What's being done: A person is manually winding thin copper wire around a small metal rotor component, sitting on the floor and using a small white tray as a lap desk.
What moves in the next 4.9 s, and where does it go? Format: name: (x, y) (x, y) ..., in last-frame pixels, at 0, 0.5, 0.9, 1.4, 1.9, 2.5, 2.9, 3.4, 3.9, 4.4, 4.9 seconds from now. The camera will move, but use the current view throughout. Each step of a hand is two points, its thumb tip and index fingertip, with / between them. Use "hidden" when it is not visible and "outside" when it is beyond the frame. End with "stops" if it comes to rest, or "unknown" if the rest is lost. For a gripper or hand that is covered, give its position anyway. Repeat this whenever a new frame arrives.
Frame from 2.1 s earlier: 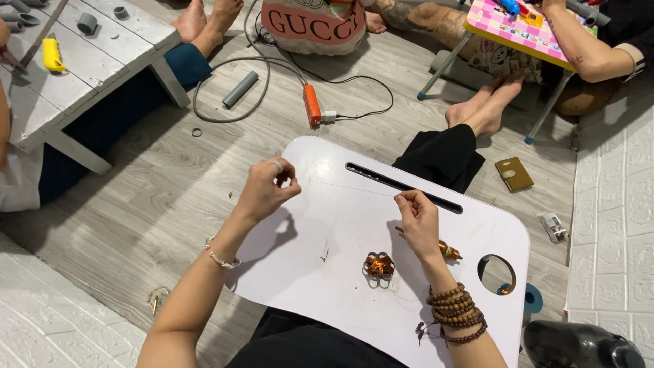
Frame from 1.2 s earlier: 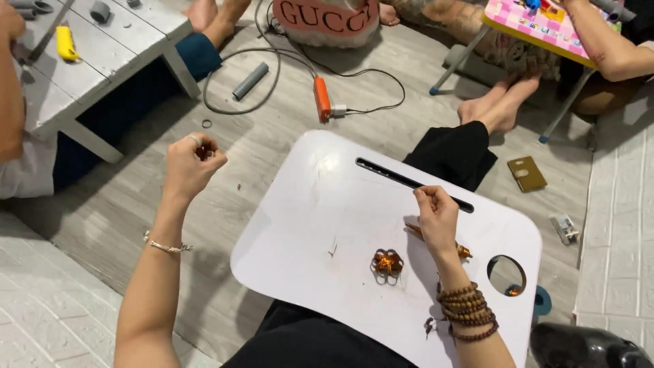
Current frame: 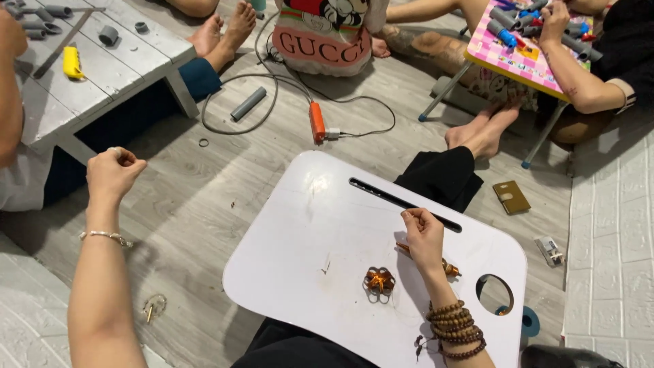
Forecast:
thin copper wire strand: (281, 189) (298, 201) (316, 213) (345, 233) (346, 200) (343, 195) (356, 189) (338, 176) (321, 163) (315, 153) (309, 154)
left hand: (140, 166)/(133, 166) (195, 170)/(188, 161) (343, 200)/(343, 198) (339, 201)/(337, 201) (310, 177)/(306, 177) (305, 179)/(302, 178) (291, 165)/(285, 162) (225, 133)/(220, 131) (191, 128)/(183, 125) (155, 112)/(147, 115) (102, 103)/(93, 100)
right hand: (403, 215)/(399, 216) (394, 215)/(399, 200) (351, 219)/(347, 201) (359, 214)/(351, 217) (373, 211)/(366, 213) (385, 206)/(375, 201) (421, 200)/(415, 196) (443, 193)/(438, 192) (443, 193)/(436, 193) (469, 194)/(462, 191) (485, 203)/(480, 201)

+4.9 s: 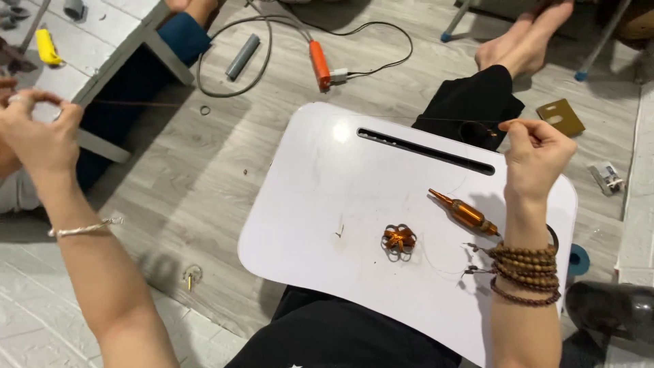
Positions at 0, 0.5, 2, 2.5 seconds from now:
thin copper wire strand: (291, 110) hidden (455, 105) (457, 107)
left hand: (69, 105)/(59, 104) (87, 119)/(88, 116) (324, 90)/(335, 110) (281, 91)/(279, 84)
right hand: (514, 124)/(508, 123) (541, 119)/(535, 118) outside outside

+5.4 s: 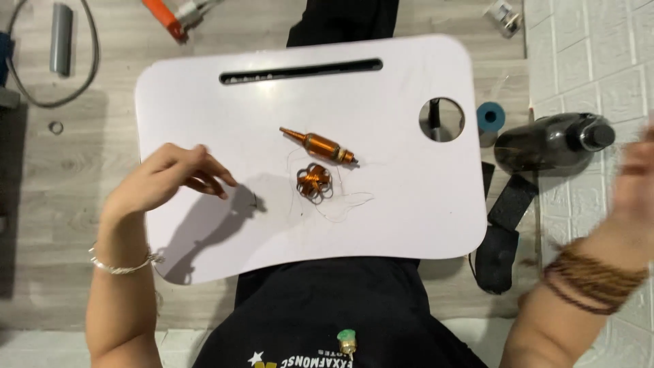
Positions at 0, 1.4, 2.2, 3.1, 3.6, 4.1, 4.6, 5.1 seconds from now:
thin copper wire strand: (342, 202) (331, 222) (346, 223) (351, 112) (369, 128) (357, 183) (375, 228) (356, 223)
left hand: (202, 150)/(227, 181) (341, 194)/(355, 185) (299, 179)/(304, 170) (285, 145)/(281, 141) (224, 101)/(221, 100) (382, 267)/(391, 250) (353, 281)/(368, 272) (338, 289)/(331, 287)
right hand: (653, 147)/outside (362, 232)/(376, 155) (361, 163)/(353, 157) (460, 43)/(452, 48) unknown

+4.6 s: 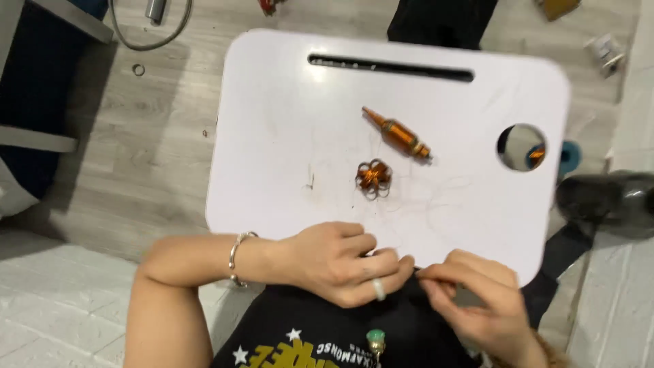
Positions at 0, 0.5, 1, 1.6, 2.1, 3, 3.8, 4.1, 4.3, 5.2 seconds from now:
copper-wound cylindrical rotor: (400, 136) (400, 136) (400, 136) (400, 136) (399, 144) (394, 149) stops
thin copper wire strand: (424, 220) (401, 212) (392, 218) (383, 226) (398, 219) (404, 227) stops
left hand: (393, 266)/(411, 261) (373, 271)/(368, 266) (372, 255)/(377, 239) (364, 139)/(364, 136) (387, 150)/(392, 126) (371, 146)/(365, 144) (364, 158)/(361, 153) stops
right hand: (422, 291)/(423, 280) (404, 257)/(399, 257) (402, 256)/(396, 254) (469, 242)/(458, 244) (437, 164)/(434, 156) (426, 162)/(422, 157) (419, 162)/(416, 155) (421, 160)/(416, 153) stops

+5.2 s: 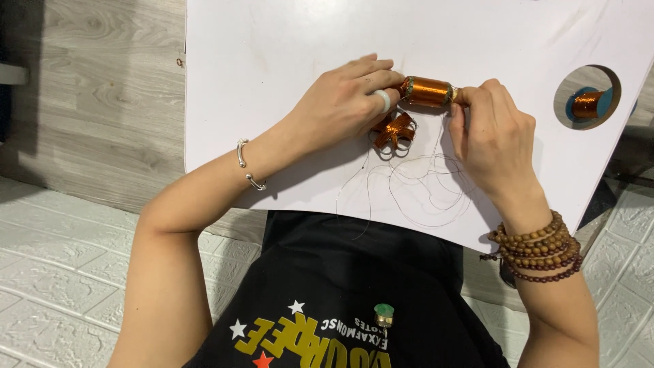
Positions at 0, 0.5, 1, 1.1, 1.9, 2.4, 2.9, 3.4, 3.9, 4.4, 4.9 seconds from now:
copper-wound cylindrical rotor: (428, 92) (429, 92) (430, 94) (428, 95) (455, 97) (433, 95) (432, 89) (433, 91) (434, 95) stops
thin copper wire strand: (424, 187) (424, 185) (427, 188) (427, 188) (422, 182) (423, 177) (423, 174) (420, 173) stops
left hand: (389, 103)/(387, 97) (390, 95)/(390, 90) (389, 91)/(389, 92) (389, 92)/(389, 92) (444, 112)/(445, 103) (429, 75)/(424, 75) (424, 96)/(432, 74) (422, 97)/(432, 75) (423, 102)/(432, 82) (417, 102)/(425, 74) (408, 103)/(416, 72)
right hand: (459, 99)/(461, 92) (465, 98)/(468, 94) (464, 104)/(465, 98) (464, 102)/(465, 97) (459, 113)/(462, 106) (481, 103)/(484, 101) (476, 93)/(479, 93) (470, 96)/(474, 95) (460, 103)/(462, 97) (467, 103)/(469, 101) (461, 112)/(468, 100)

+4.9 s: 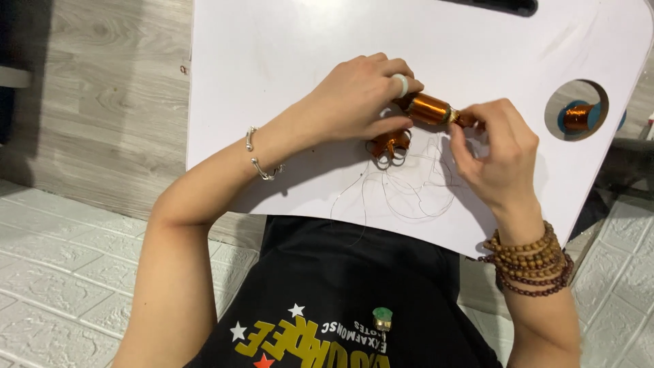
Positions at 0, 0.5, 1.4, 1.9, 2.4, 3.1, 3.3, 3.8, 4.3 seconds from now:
copper-wound cylindrical rotor: (430, 109) (431, 104) (431, 106) (430, 106) (428, 113) (391, 93) stops
thin copper wire strand: (414, 184) (418, 183) (413, 185) (411, 183) (412, 186) (395, 173) (379, 120) (404, 127) (361, 149)
left hand: (405, 113)/(412, 85) (396, 98)/(398, 91) (398, 102)/(394, 97) (398, 103)/(394, 97) (405, 99)/(396, 96) (324, 84)/(320, 84) (252, 74)/(252, 74) (138, 64)/(139, 55) (176, 59)/(181, 27)
right hand: (456, 122)/(461, 111) (464, 117)/(464, 112) (456, 114)/(457, 109) (456, 114)/(457, 112) (452, 119)/(454, 114) outside unknown

